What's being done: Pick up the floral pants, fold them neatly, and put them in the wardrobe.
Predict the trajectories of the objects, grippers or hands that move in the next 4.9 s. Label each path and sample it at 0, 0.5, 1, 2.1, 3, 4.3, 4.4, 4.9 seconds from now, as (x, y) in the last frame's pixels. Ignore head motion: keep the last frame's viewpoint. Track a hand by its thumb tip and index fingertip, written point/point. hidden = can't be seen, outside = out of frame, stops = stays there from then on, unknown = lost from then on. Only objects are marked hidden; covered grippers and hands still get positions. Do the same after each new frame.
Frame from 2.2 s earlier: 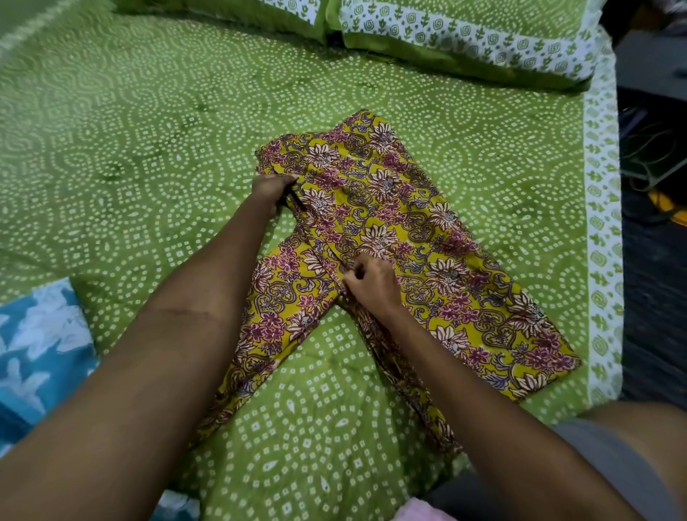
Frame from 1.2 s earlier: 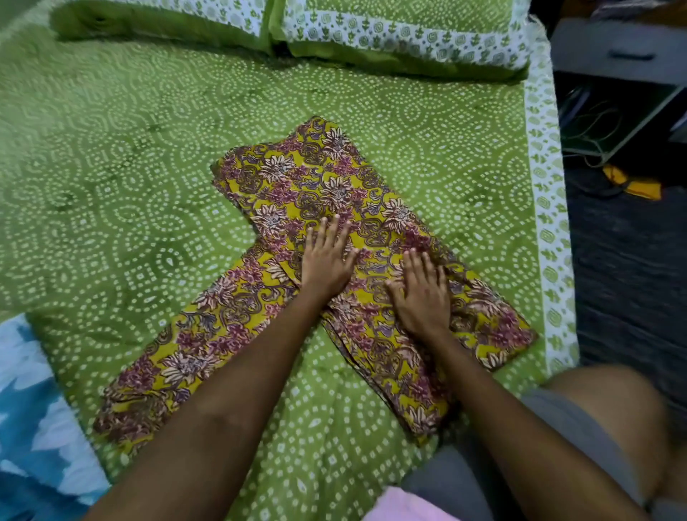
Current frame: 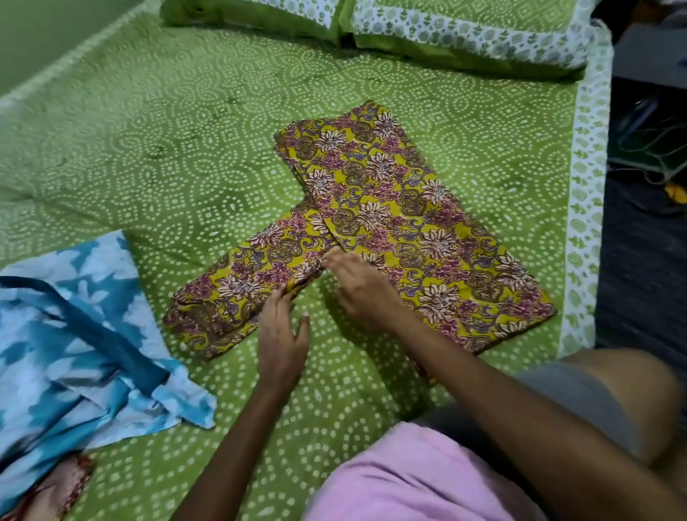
yellow floral pants: (370, 231) (375, 232) (375, 220) (400, 218) (394, 222) (396, 227) stops
left hand: (308, 314)/(291, 296) (225, 316)/(229, 308) (279, 205)/(279, 222) (341, 201)/(326, 209) (398, 239)/(377, 197) (379, 233)/(364, 205) (384, 245)/(371, 216) (400, 297)/(398, 272)
right hand: (348, 284)/(344, 255) (240, 333)/(240, 304) (296, 238)/(295, 238) (358, 240)/(359, 248) (422, 204)/(431, 212) (455, 219)/(482, 201) (461, 224)/(488, 205) (521, 258)/(532, 244)

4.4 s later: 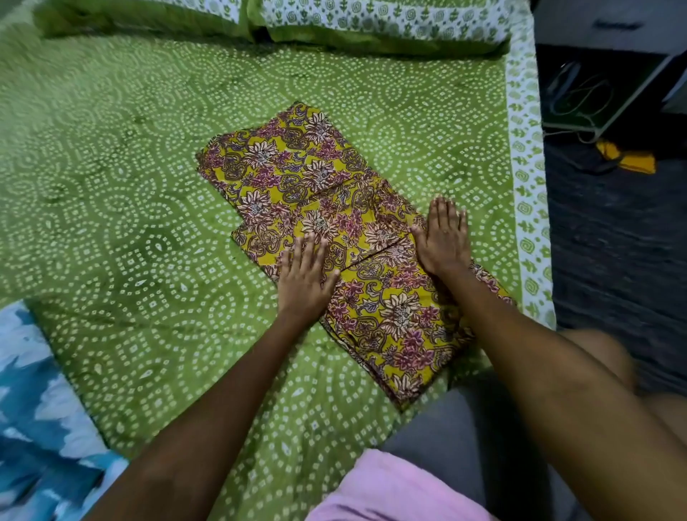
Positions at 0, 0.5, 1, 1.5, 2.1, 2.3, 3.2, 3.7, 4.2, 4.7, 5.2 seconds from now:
yellow floral pants: (349, 242) (346, 244) (348, 243) (327, 218) (306, 199) (304, 194) (329, 272) (330, 271) (328, 267) (328, 259) (332, 267)
left hand: (335, 265)/(317, 234) (360, 321)/(355, 291) (391, 388)/(400, 337) (311, 269)/(311, 263) (301, 233)/(265, 219) (359, 284)/(333, 246) (289, 383)/(309, 337) (332, 346)/(305, 302) (318, 302)/(313, 266) (319, 265)/(302, 233) (265, 289)/(276, 266)
right hand: (413, 225)/(437, 200) (478, 254)/(486, 236) (482, 288)/(476, 257) (429, 197)/(408, 199) (394, 191)/(404, 184) (387, 205)/(409, 211) (416, 338)/(429, 332) (349, 322)/(375, 283) (342, 307)/(351, 269) (347, 264)/(365, 231) (424, 289)/(410, 258)

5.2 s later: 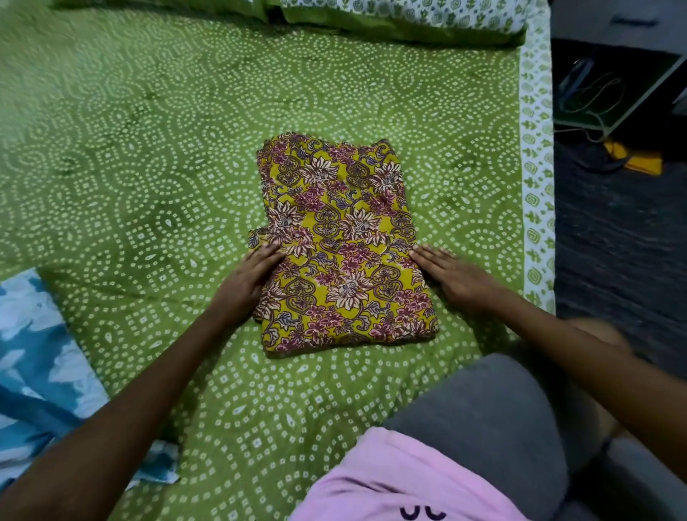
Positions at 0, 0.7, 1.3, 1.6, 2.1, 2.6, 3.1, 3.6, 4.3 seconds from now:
yellow floral pants: (339, 249) (340, 249) (333, 186) (331, 186) (338, 224) stops
left hand: (272, 267)/(284, 246) (280, 300)/(294, 271) (273, 166)/(289, 180) (266, 189)/(280, 197) (286, 223)/(286, 232) (280, 202)/(276, 203) (332, 206)/(325, 178) (304, 211)/(289, 188) (303, 199)/(278, 218)
right hand: (428, 273)/(415, 244) (415, 297)/(392, 268) (395, 164)/(384, 175) (384, 179)/(394, 182) (390, 206)/(394, 215) (396, 201)/(398, 205) (342, 210)/(354, 184) (371, 204)/(402, 182) (379, 199)/(405, 210)

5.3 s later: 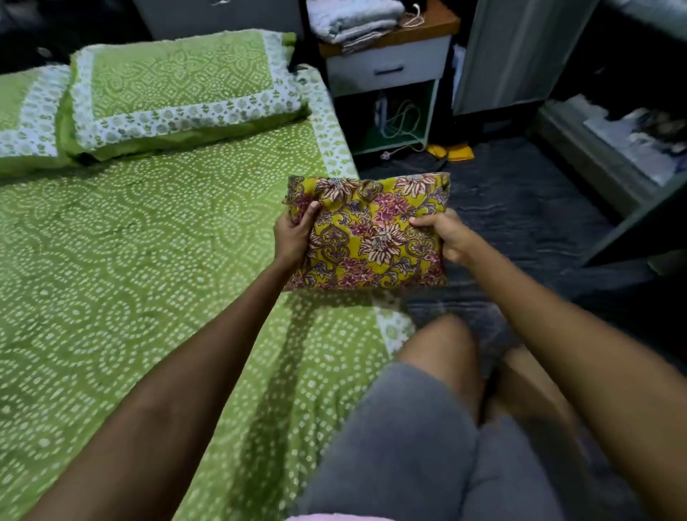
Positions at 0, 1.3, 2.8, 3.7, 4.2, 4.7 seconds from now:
yellow floral pants: (368, 232) outside outside outside outside outside
left hand: (317, 206)/(317, 211) outside outside outside outside outside
right hand: (406, 223)/(416, 217) outside outside outside outside outside

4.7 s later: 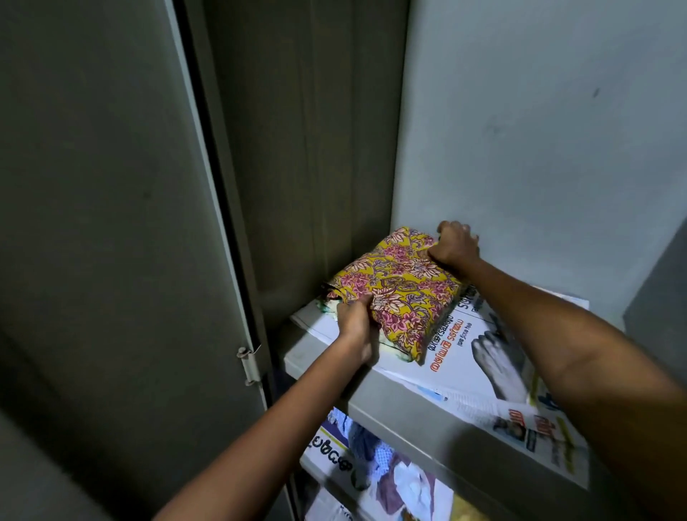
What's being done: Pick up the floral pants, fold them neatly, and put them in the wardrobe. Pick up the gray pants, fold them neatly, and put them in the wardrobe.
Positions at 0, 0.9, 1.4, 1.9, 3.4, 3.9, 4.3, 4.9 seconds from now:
left hand: (369, 298)/(367, 297) (365, 290)/(355, 284) (354, 283)/(352, 288) (370, 275)/(346, 248) (409, 348)/(415, 318) outside unknown
right hand: (430, 248)/(440, 234) (448, 286)/(452, 277) (414, 310)/(420, 312) (404, 349)/(410, 352) (452, 359)/(438, 365) outside unknown

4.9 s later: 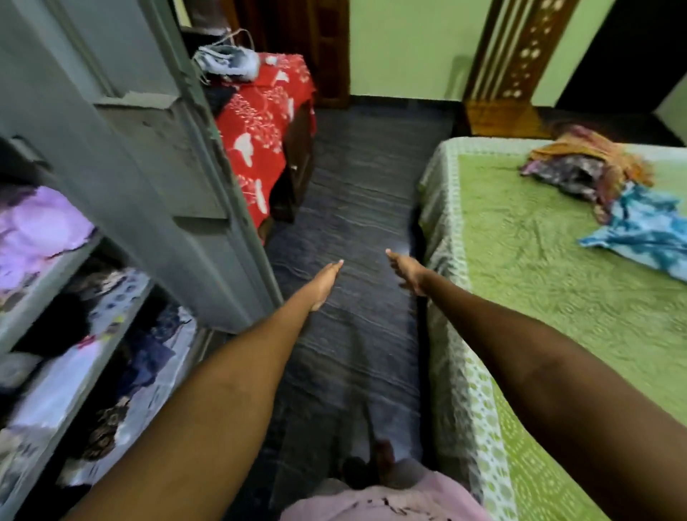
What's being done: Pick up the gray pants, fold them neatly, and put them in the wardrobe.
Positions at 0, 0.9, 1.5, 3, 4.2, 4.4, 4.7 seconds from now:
gray patterned pants: (569, 174) (569, 174) (569, 174) (575, 163) (582, 157) (584, 149) (597, 137)
left hand: (344, 263)/(341, 268) (435, 162)/(426, 171) (485, 118)/(479, 129) (560, 149)/(561, 155) (589, 142)/(579, 145) (620, 127)/(614, 137) (637, 117)/(629, 122)
right hand: (387, 250)/(387, 259) (475, 171)/(474, 183) (512, 136)/(512, 150) (602, 156)/(597, 155) (630, 143)/(629, 145) (598, 150)/(578, 148) (603, 136)/(597, 130)

